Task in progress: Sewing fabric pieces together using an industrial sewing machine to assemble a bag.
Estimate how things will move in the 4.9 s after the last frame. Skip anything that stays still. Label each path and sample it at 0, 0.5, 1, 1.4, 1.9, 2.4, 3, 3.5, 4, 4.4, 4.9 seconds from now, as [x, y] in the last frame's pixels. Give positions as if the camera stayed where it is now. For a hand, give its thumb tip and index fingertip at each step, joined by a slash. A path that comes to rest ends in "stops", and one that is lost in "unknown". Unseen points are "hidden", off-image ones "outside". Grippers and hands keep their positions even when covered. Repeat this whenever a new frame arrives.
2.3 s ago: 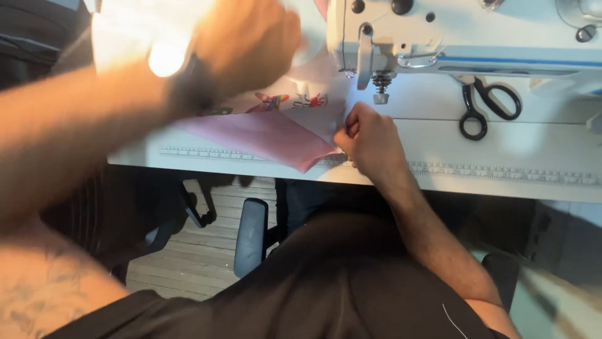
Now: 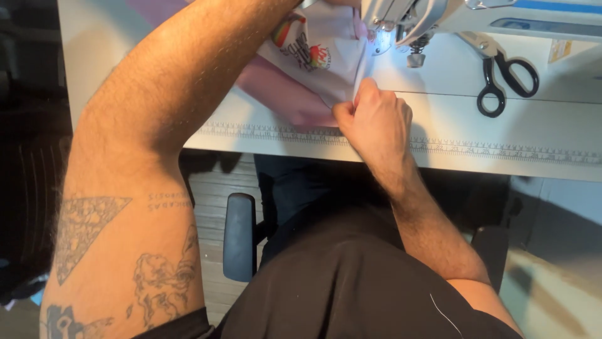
pink and white fabric bag with printed logos: [277, 52] [277, 48] [226, 20] [230, 28] [218, 21] [225, 10] [213, 21] [213, 40] [213, 53] [201, 58] [208, 44]
right hand: [348, 104]/[361, 108] [347, 102]/[361, 105] [345, 105]/[359, 105] [365, 118]/[353, 113] [355, 109]/[338, 101] [351, 97]/[341, 90] [343, 94]/[331, 86] [339, 113]/[334, 104] [360, 100]/[382, 103] [346, 99]/[367, 103] [340, 126]/[343, 138]

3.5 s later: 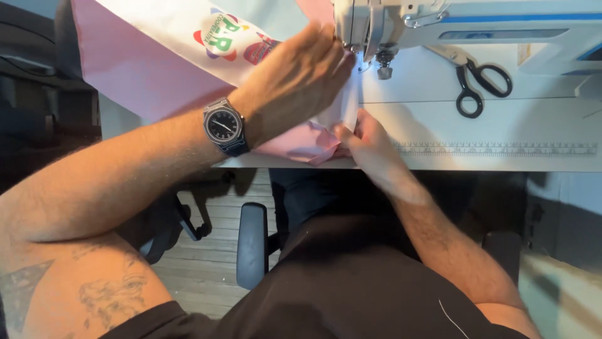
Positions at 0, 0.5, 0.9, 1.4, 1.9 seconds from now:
pink and white fabric bag with printed logos: [221, 71] [222, 82] [212, 86] [217, 75] [220, 56]
left hand: [322, 77]/[322, 58] [315, 84]/[304, 80] [313, 76]/[301, 79] [299, 119]/[303, 92] [282, 102]/[288, 89]
right hand: [336, 125]/[331, 118] [353, 112]/[374, 113] [341, 112]/[362, 114] [338, 137]/[342, 148] [363, 138]/[360, 141]

